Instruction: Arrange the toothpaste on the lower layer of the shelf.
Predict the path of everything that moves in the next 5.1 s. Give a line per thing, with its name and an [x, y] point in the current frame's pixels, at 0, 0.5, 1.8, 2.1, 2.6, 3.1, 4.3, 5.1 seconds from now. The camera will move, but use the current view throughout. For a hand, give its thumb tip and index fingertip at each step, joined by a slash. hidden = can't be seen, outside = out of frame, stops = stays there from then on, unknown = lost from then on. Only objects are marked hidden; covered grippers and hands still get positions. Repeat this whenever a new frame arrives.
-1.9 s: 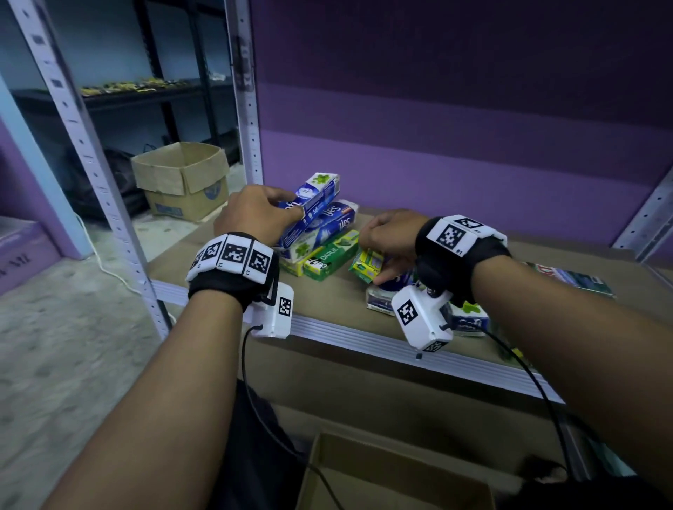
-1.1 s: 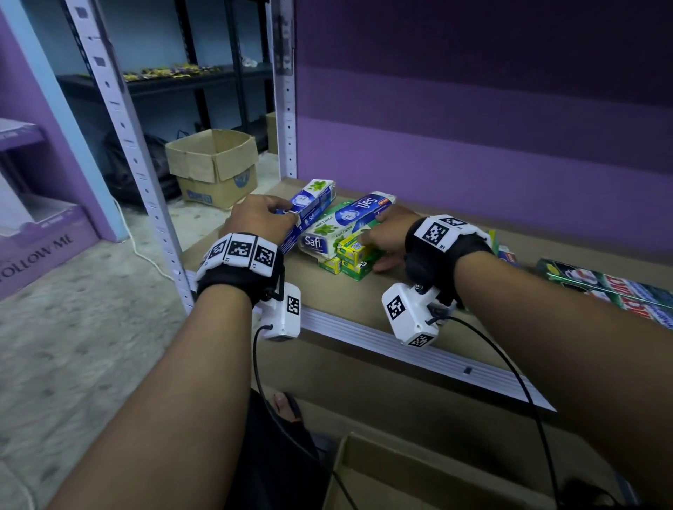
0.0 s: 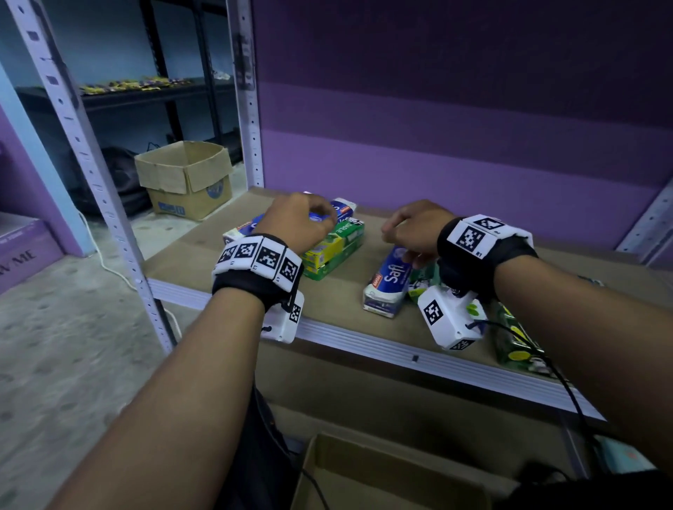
blue and white Safi toothpaste box: [390, 280] [390, 280] [390, 280] [390, 280] [390, 280] [390, 280] [393, 264] [419, 297]
blue and white Safi toothpaste box: [457, 311] [457, 311] [457, 311] [457, 311] [457, 311] [457, 311] [460, 286] [463, 208]
small green and yellow toothpaste box: [423, 279] [423, 277] [336, 227] [302, 223] [304, 215] hidden [309, 214] [309, 214]
left hand: [331, 218]/[336, 217] [390, 253]/[397, 255] [279, 208]/[285, 209] [260, 213]/[269, 214] [272, 207]/[278, 211] [354, 217]/[357, 218] [381, 284]/[376, 250] [376, 299]/[410, 278]
right hand: [384, 237]/[386, 237] [416, 262]/[427, 246] [340, 209]/[343, 198] [311, 206]/[315, 205] [327, 205]/[324, 202] [416, 214]/[411, 215] [433, 284]/[458, 280] [457, 225]/[470, 203]

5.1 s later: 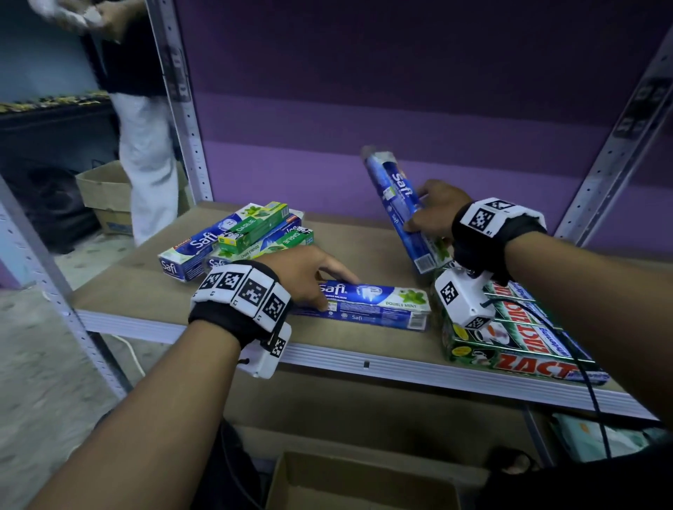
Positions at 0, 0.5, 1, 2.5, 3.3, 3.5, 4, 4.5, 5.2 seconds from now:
blue and white Safi toothpaste box: [363, 303] [361, 302] [362, 301] [370, 274] [376, 263] [377, 265] [373, 265] [364, 266] hidden
blue and white Safi toothpaste box: [403, 210] [359, 260] [359, 272] [368, 248] [377, 241] [378, 242] [373, 242] [357, 240] hidden
small green and yellow toothpaste box: [254, 226] [254, 226] [254, 226] [254, 226] [254, 226] [254, 226] [254, 226] [250, 230] [243, 234]
left hand: [325, 308]/[358, 283] [327, 310]/[306, 263] [327, 309]/[323, 260] [332, 272]/[322, 244] [331, 258]/[344, 239] [332, 257]/[348, 245] [337, 254]/[341, 243] [272, 219]/[279, 214] [204, 238]/[197, 227]
right hand: [401, 227]/[412, 204] [378, 265]/[364, 248] [383, 272]/[359, 264] [406, 284]/[385, 248] [412, 271]/[398, 239] [405, 272]/[398, 242] [404, 272]/[397, 239] [364, 251]/[359, 236] [248, 220]/[250, 207]

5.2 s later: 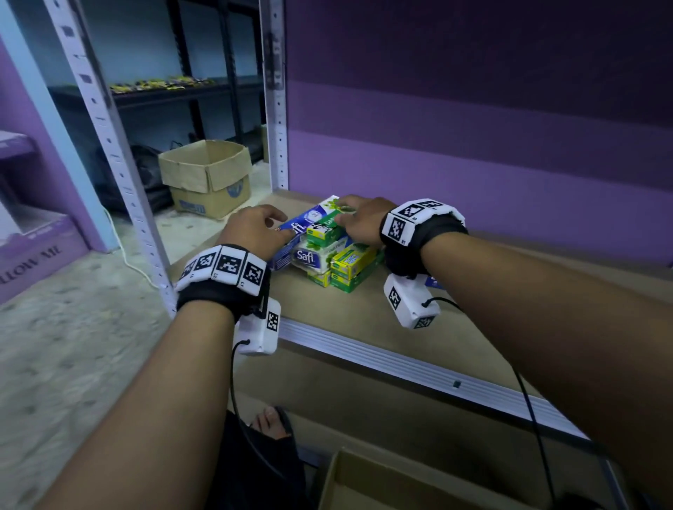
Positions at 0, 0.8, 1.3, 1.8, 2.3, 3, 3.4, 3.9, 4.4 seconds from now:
blue and white Safi toothpaste box: [303, 224] [310, 223] [311, 221] [318, 202] [433, 210] [497, 279] [485, 311] [488, 312] [485, 305]
small green and yellow toothpaste box: [329, 228] [357, 244] [357, 246] [373, 236] stops
left hand: [294, 228]/[286, 217] [305, 235]/[292, 219] [302, 234]/[291, 219] [300, 216]/[295, 193] [378, 221]/[390, 190] [427, 267]/[449, 240] [426, 293]/[445, 280] [415, 299]/[425, 273] [414, 295]/[420, 272]
right hand: [336, 214]/[336, 201] [344, 224]/[354, 221] [351, 224]/[358, 229] [367, 201]/[371, 198] [461, 235]/[485, 173] [514, 294]/[521, 263] [515, 331]/[515, 301] [527, 325]/[515, 278] [512, 335]/[494, 288]

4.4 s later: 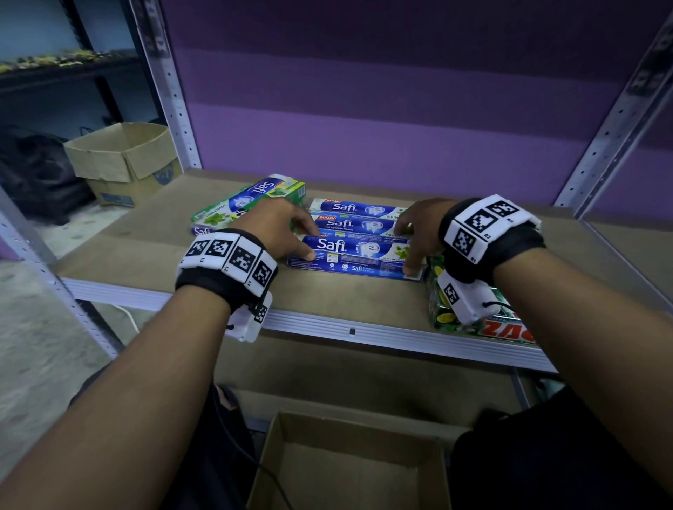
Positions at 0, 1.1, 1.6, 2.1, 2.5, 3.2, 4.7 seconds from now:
blue and white Safi toothpaste box: [357, 254] [354, 251] [337, 257] stops
blue and white Safi toothpaste box: [244, 202] [244, 202] [244, 202] [246, 202] [247, 199] [291, 148] [327, 205]
left hand: [313, 256]/[318, 234] [323, 233]/[325, 225] [226, 192]/[227, 179] [229, 224]/[219, 205] [219, 219]/[212, 202] [240, 188]/[231, 147] [292, 167]/[278, 171]
right hand: [398, 280]/[393, 241] [398, 262]/[395, 230] [316, 205]/[312, 193] [276, 205]/[265, 193] [281, 210]/[266, 192] [326, 121]/[331, 139] [336, 263]/[347, 209]

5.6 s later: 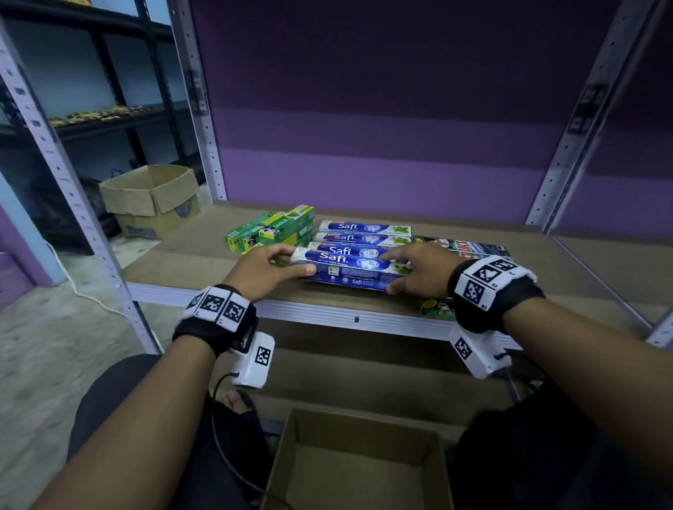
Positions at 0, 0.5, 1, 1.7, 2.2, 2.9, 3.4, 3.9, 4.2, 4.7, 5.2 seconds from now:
blue and white Safi toothpaste box: [350, 268] [350, 285] [361, 291] [363, 292] [364, 293] [365, 293] [363, 291] [362, 289] [364, 292] [374, 297] [374, 297]
blue and white Safi toothpaste box: [362, 239] [362, 239] [362, 239] [362, 239] [356, 246] [360, 251] [339, 247] stops
blue and white Safi toothpaste box: [365, 228] [365, 228] [358, 227] [353, 229] [350, 234] [351, 238] [350, 234] [350, 234] [350, 234] hidden hidden
left hand: [315, 266]/[306, 255] [316, 285]/[308, 262] [318, 284]/[313, 270] [320, 279]/[311, 267] [320, 281]/[304, 254] [319, 284]/[304, 259] [319, 283]/[306, 263] [318, 281]/[309, 261] [293, 247]/[284, 248] [233, 221]/[236, 218] [230, 239]/[235, 232]
right hand: [385, 288]/[379, 255] [373, 296]/[373, 272] [365, 231]/[372, 217] [371, 233]/[370, 222] [374, 239]/[373, 231] [368, 247]/[373, 243] [349, 293]/[342, 248] [349, 291]/[342, 247] [331, 270]/[339, 246] [299, 224]/[295, 210] [282, 214]/[280, 218]

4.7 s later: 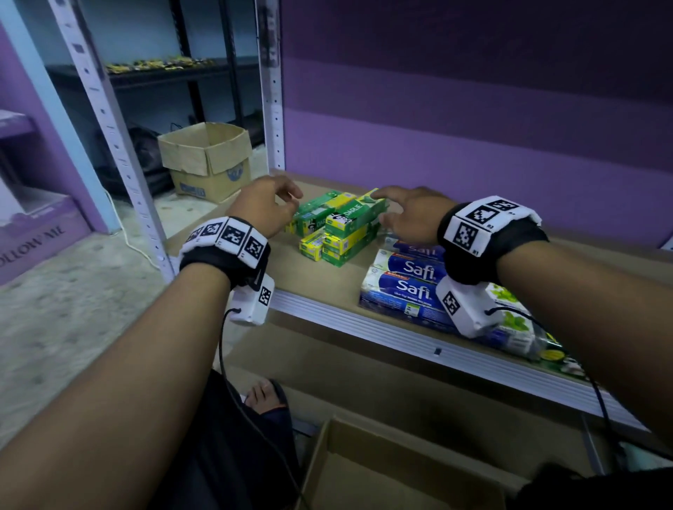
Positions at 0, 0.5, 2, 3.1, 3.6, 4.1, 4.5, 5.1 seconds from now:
small green and yellow toothpaste box: [350, 238] [350, 238] hidden hidden [314, 228] [314, 228] [268, 207] [238, 208]
small green and yellow toothpaste box: [355, 213] [353, 217] [264, 224] [226, 219] [225, 213] [209, 219] stops
small green and yellow toothpaste box: [319, 211] [316, 209] [225, 213] [235, 204] [236, 203] [235, 204] [235, 204] hidden
left hand: [296, 201]/[299, 197] [288, 220]/[293, 213] [227, 214]/[227, 209] [249, 217]/[237, 205] [249, 228]/[237, 204] [233, 211]/[229, 202] [207, 212]/[220, 205] [205, 210]/[221, 206]
right hand: [377, 216]/[372, 196] [355, 199]/[352, 204] [262, 217]/[265, 208] [282, 210]/[266, 206] [308, 208]/[312, 209] [299, 214]/[309, 214] [260, 197]/[266, 194] [244, 215]/[230, 202]

